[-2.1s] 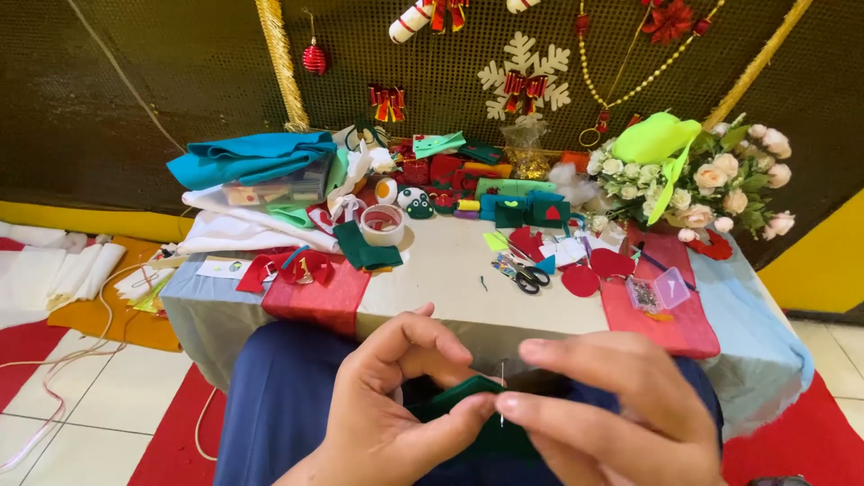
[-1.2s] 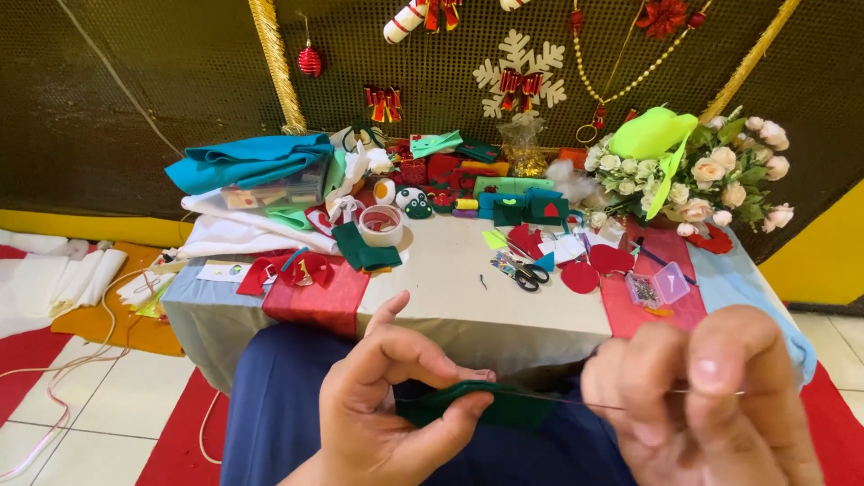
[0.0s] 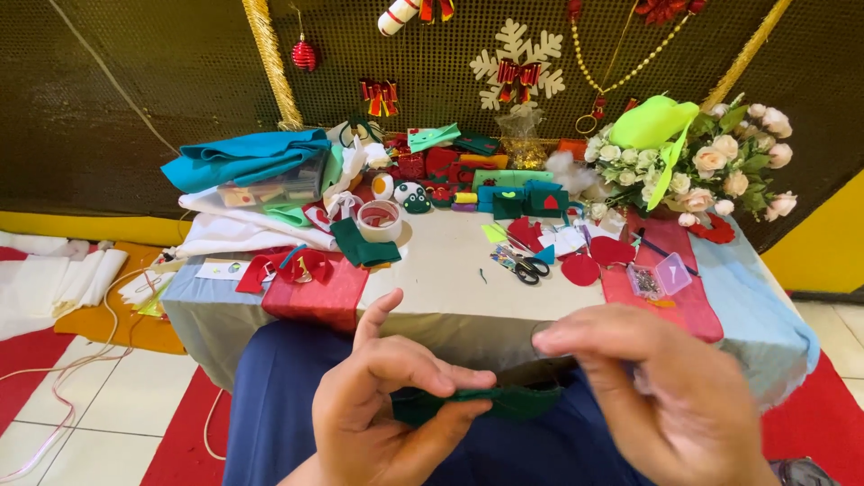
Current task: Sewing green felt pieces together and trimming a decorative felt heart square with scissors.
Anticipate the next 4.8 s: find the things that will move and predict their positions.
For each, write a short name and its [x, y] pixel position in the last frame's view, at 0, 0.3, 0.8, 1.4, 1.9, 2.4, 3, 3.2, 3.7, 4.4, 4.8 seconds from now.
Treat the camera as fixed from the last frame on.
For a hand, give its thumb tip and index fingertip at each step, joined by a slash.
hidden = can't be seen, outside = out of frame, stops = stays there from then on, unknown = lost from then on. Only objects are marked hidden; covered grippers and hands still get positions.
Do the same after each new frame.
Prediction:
dark green felt piece: [489, 402] [487, 404] [495, 406] [493, 406] [495, 388] [486, 369] [463, 371] [471, 394] [503, 443] [486, 381] [483, 407]
sewing needle with thread: [541, 381] [509, 379] [505, 385] [503, 386] hidden hidden hidden hidden hidden hidden hidden
left hand: [478, 397]/[432, 389] [479, 396]/[436, 396] [479, 394]/[441, 394] [483, 395]/[442, 388] [486, 369]/[462, 366] [475, 359]/[454, 356] [458, 334]/[419, 318] [475, 356]/[436, 333] [509, 412]/[466, 369] [462, 352]/[435, 311] [453, 361]/[420, 301]
right hand: [592, 350]/[560, 340] [545, 370]/[511, 366] [542, 368]/[509, 375] [540, 372]/[513, 377] [527, 370]/[494, 339] [502, 337]/[491, 339] [632, 176]/[626, 182] [618, 163]/[617, 172] [552, 164]/[549, 166] [541, 333]/[529, 336] [562, 364]/[557, 357]

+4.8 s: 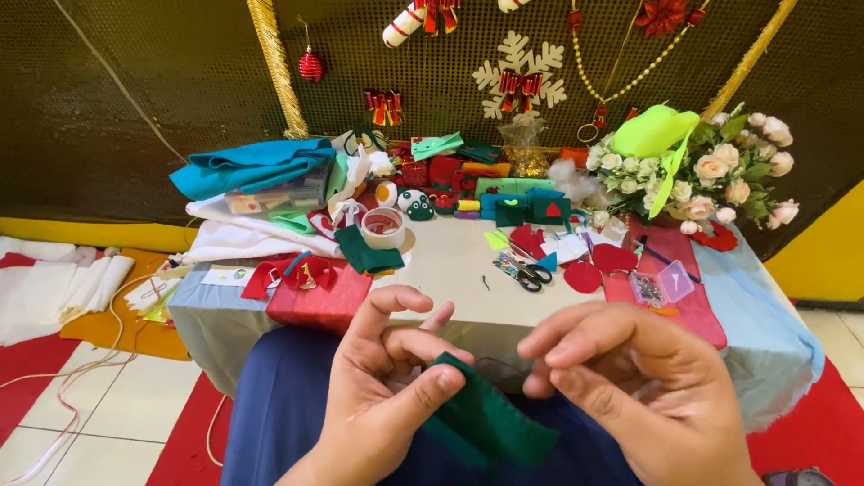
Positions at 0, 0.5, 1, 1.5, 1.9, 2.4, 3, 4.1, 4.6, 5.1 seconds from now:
dark green felt piece: [486, 416] [490, 443] [493, 444] [494, 446] [496, 446] [495, 443] [488, 445] [495, 437] [479, 417] [483, 409]
sewing needle with thread: hidden [501, 382] [496, 386] [497, 389] [497, 386] [491, 398] [484, 412] [490, 404] [489, 395] hidden
left hand: [456, 369]/[423, 309] [472, 395]/[445, 296] [475, 402]/[458, 305] [476, 406]/[459, 305] [478, 402]/[463, 300] [479, 400]/[461, 311] [478, 411]/[445, 327] [482, 404]/[433, 337] [480, 390]/[424, 339] [474, 385]/[416, 347]
right hand: [564, 373]/[559, 366] [532, 364]/[514, 362] [531, 379]/[508, 371] [521, 383]/[505, 380] [509, 386]/[503, 384] [509, 387]/[512, 377] [529, 368]/[498, 341] [577, 336]/[565, 347] [504, 395]/[486, 387] [612, 387]/[599, 391]

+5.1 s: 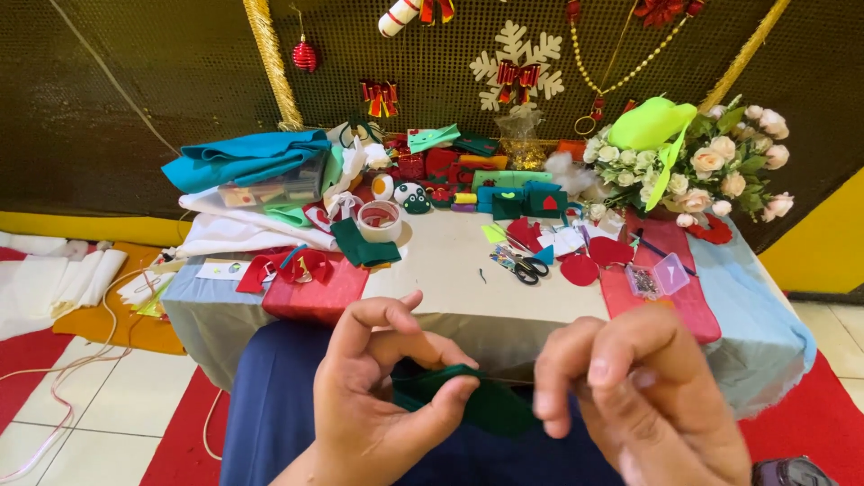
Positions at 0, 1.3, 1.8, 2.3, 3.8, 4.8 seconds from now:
dark green felt piece: [481, 401] [480, 413] [491, 409] [489, 402] [490, 414] [483, 443]
left hand: [471, 378]/[413, 339] [465, 404]/[399, 367] [486, 393]/[431, 352] [485, 378]/[437, 337] [472, 373]/[431, 320] [469, 391]/[434, 329]
right hand: [611, 378]/[598, 382] [535, 365]/[501, 361] [516, 381]/[500, 376] [528, 350]/[510, 352] [530, 371]/[526, 358] [519, 364]/[494, 360]

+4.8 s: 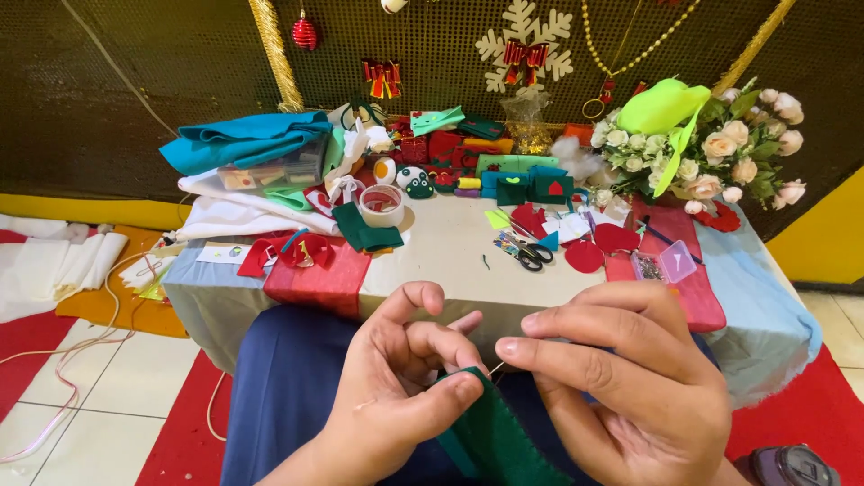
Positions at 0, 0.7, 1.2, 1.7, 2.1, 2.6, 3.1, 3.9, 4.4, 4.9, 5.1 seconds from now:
dark green felt piece: [493, 432] [490, 432] [495, 434] [498, 428] [492, 420] [487, 388] [486, 381] [491, 399] [497, 402] [499, 397] [501, 393]
sewing needle with thread: [495, 369] [496, 368] [496, 371] [494, 368] [492, 365] [590, 364] [747, 363] [527, 354] [504, 384] hidden hidden
left hand: [478, 379]/[442, 316] [476, 377]/[441, 316] [481, 385]/[452, 315] [481, 376]/[439, 319] [478, 374]/[431, 322] [482, 361]/[419, 321] [463, 360]/[391, 330] [474, 385]/[389, 363] [483, 391]/[403, 362] [487, 375]/[420, 344] [490, 374]/[420, 345]
right hand: [533, 352]/[507, 348] [534, 356]/[505, 350] [515, 361]/[499, 363] [506, 370]/[507, 361] [543, 345]/[535, 329] [561, 399]/[549, 404] [705, 377]/[716, 374] [553, 334]/[527, 340] [521, 364]/[502, 363] [520, 358]/[505, 362] [546, 343]/[525, 355]

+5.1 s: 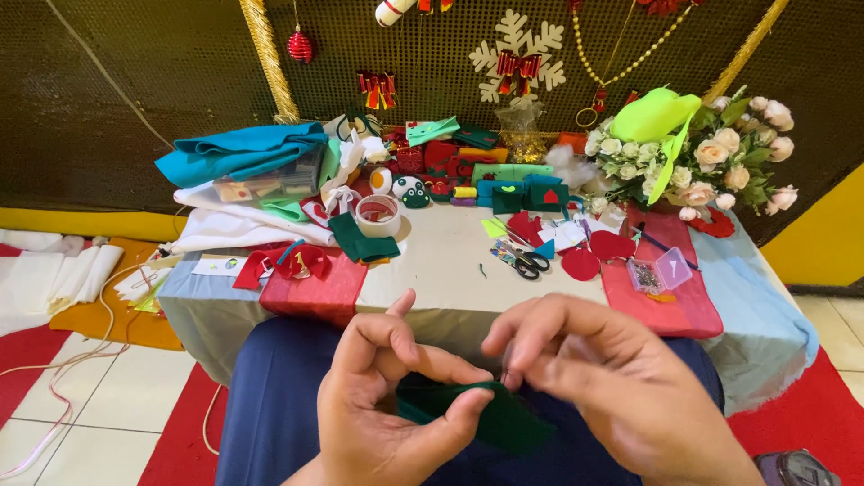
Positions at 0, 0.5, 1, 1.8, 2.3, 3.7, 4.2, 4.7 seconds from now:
dark green felt piece: [494, 413] [501, 427] [527, 475] [500, 449] [496, 451] [501, 452] [503, 449] [469, 408]
left hand: [484, 393]/[412, 364] [496, 407]/[425, 374] [528, 454]/[489, 391] [483, 402]/[431, 351] [481, 406]/[432, 351] [487, 405]/[429, 352] [488, 401]/[428, 350] [486, 396]/[412, 356]
right hand: [539, 362]/[518, 374] [670, 272]/[664, 258] [666, 282]/[668, 265] [537, 379]/[511, 376] [526, 378]/[501, 374] [513, 380]/[496, 384] [514, 377]/[494, 379] [500, 409]/[475, 402]

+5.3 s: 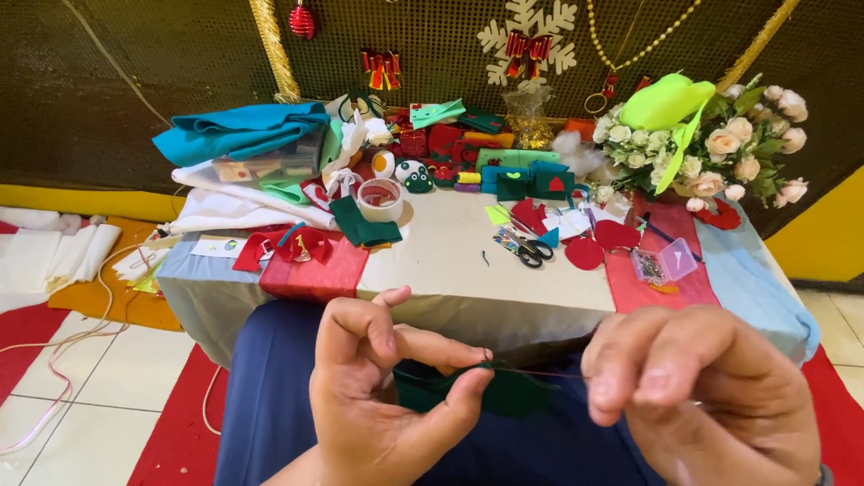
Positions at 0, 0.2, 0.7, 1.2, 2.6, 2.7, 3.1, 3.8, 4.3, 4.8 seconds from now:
dark green felt piece: [494, 392] [496, 387] [504, 397] [506, 400] [500, 416] [501, 416] [503, 416] [507, 412] stops
sewing needle with thread: [682, 401] [749, 381] [523, 357] [503, 367] [536, 341] [530, 354] [504, 366] [518, 362] [576, 320] [648, 269]
left hand: [483, 373]/[396, 352] [482, 371]/[395, 352] [490, 386]/[396, 369] [495, 391]/[400, 372] [484, 381]/[406, 346] [483, 380]/[407, 346] [487, 382]/[408, 346] [497, 379]/[418, 342] stops
right hand: [650, 402]/[652, 401] [715, 395]/[726, 386] [549, 341]/[535, 342] [533, 353]/[507, 355] [551, 328]/[545, 332] [542, 340]/[541, 345] [522, 349]/[515, 355] [542, 346]/[520, 358] [624, 293]/[617, 299] [625, 286]/[620, 283]

